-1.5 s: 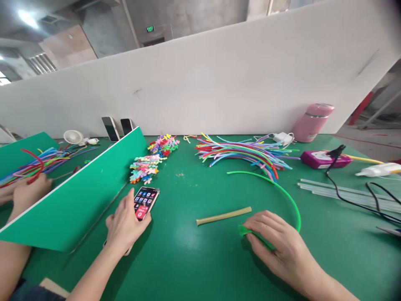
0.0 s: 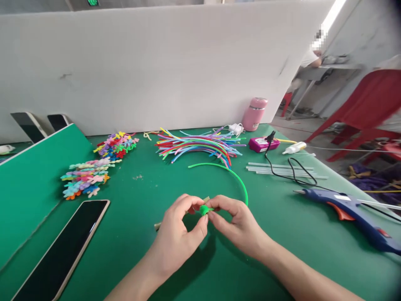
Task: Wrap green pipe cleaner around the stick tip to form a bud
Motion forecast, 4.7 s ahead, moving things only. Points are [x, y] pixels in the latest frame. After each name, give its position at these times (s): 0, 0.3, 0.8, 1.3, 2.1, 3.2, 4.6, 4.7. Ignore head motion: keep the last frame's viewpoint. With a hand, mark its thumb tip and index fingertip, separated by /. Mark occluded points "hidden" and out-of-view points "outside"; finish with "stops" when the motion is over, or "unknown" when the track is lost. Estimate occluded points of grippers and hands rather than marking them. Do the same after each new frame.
twisted green pipe cleaner bud: [204, 210] [202, 214] [199, 215] [198, 216] [183, 205] [188, 205] stops
left hand: [204, 216]/[207, 212] [198, 217]/[202, 214] [194, 217]/[198, 219] [197, 219]/[195, 221] [183, 205]/[182, 207] [190, 210]/[188, 215] stops
right hand: [209, 213]/[202, 214] [207, 216]/[200, 215] [202, 217]/[198, 216] [202, 222]/[194, 212] [197, 202]/[193, 201] [194, 193]/[183, 197] [193, 212]/[192, 213] [196, 212]/[194, 213]

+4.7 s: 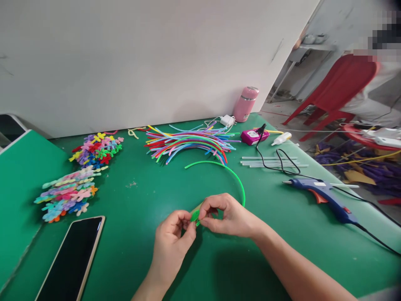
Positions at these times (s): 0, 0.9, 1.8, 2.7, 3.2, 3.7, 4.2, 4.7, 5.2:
left hand: [195, 222]/[194, 222] [190, 218]/[189, 220] [192, 220]/[192, 223] [193, 220]/[193, 219] [193, 220]/[194, 218] [187, 222]/[193, 220] [191, 223]/[195, 220] [198, 224]/[198, 226] [199, 228]/[197, 231]
right hand: [203, 222]/[201, 224] [196, 215]/[194, 220] [194, 225]/[193, 217] [194, 228]/[196, 221] [193, 226]/[197, 221] [192, 228]/[194, 214] [201, 214]/[191, 212] [198, 212]/[200, 219] [198, 208]/[200, 220]

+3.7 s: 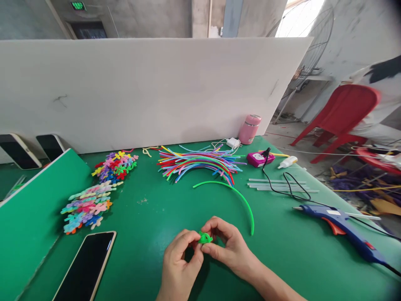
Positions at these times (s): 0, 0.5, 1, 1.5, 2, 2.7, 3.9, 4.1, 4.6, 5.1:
twisted green pipe cleaner bud: [206, 238] [205, 239] [209, 246] [208, 246] [208, 246] [209, 246] [197, 233] [198, 235] [202, 244] [202, 245]
left hand: [197, 243]/[203, 240] [201, 244]/[205, 241] [208, 246]/[208, 248] [209, 249]/[207, 253] [209, 250]/[206, 255] [209, 250]/[206, 255] [196, 234]/[196, 236] [198, 238]/[196, 237] [205, 250]/[200, 249] [204, 248]/[204, 250]
right hand: [202, 248]/[203, 235] [211, 233]/[201, 233] [208, 232]/[210, 241] [208, 228]/[209, 242] [208, 226]/[208, 242] [209, 226]/[209, 242] [206, 229]/[207, 226] [199, 242]/[200, 237] [205, 249]/[204, 247] [209, 242]/[210, 245]

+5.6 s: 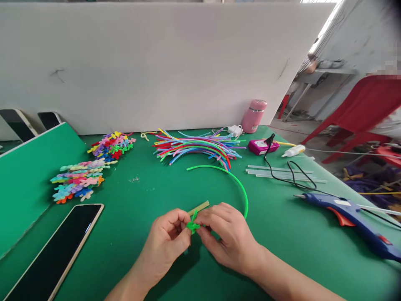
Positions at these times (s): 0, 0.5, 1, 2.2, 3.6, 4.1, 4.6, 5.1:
twisted green pipe cleaner bud: [193, 226] [195, 226] [195, 224] [193, 222] [198, 229] stops
left hand: [196, 230]/[191, 233] [198, 232]/[196, 231] [193, 229]/[194, 226] [194, 221]/[196, 219] [195, 234]/[198, 236] [192, 238]/[196, 240] [192, 240]/[196, 243] [190, 236]/[196, 239]
right hand: [200, 226]/[193, 228] [204, 226]/[198, 231] [201, 224]/[199, 231] [199, 220]/[197, 226] [204, 227]/[201, 235] [202, 234]/[199, 240] [201, 235]/[199, 240] [200, 231]/[196, 239]

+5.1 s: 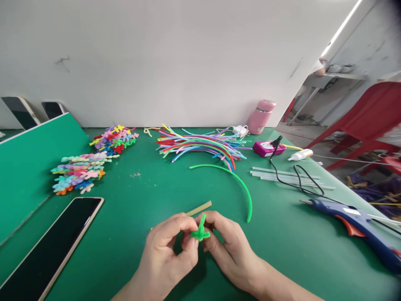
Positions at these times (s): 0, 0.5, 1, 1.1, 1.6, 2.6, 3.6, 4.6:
twisted green pipe cleaner bud: [200, 233] [201, 232] [197, 229] [197, 229] [194, 225] [197, 228] [198, 236] [198, 230]
left hand: [193, 237]/[199, 240] [197, 236]/[200, 239] [197, 228]/[197, 229] [198, 226]/[198, 231] [195, 223]/[196, 229] [197, 225]/[201, 235] [203, 232]/[199, 240] [188, 231]/[199, 234]
right hand: [203, 232]/[199, 241] [208, 231]/[209, 242] [204, 232]/[206, 240] [204, 232]/[206, 240] [202, 225]/[202, 238] [206, 225]/[198, 222] [203, 233]/[199, 235] [202, 228]/[211, 236]

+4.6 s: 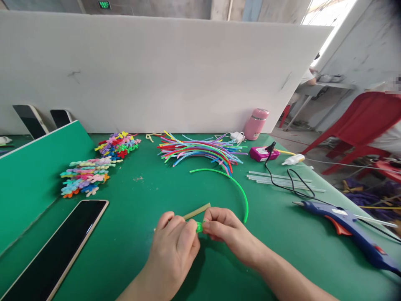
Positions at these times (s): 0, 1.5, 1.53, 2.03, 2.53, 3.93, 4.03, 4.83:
twisted green pipe cleaner bud: [199, 227] [197, 225] [197, 226] [194, 219] [195, 225] [200, 231] [197, 228] [196, 226]
right hand: [202, 226]/[210, 234] [199, 219]/[205, 235] [198, 219]/[205, 235] [200, 221]/[197, 220] [203, 224]/[204, 231] [205, 229]/[207, 232] [201, 224]/[205, 230] [204, 224]/[200, 206]

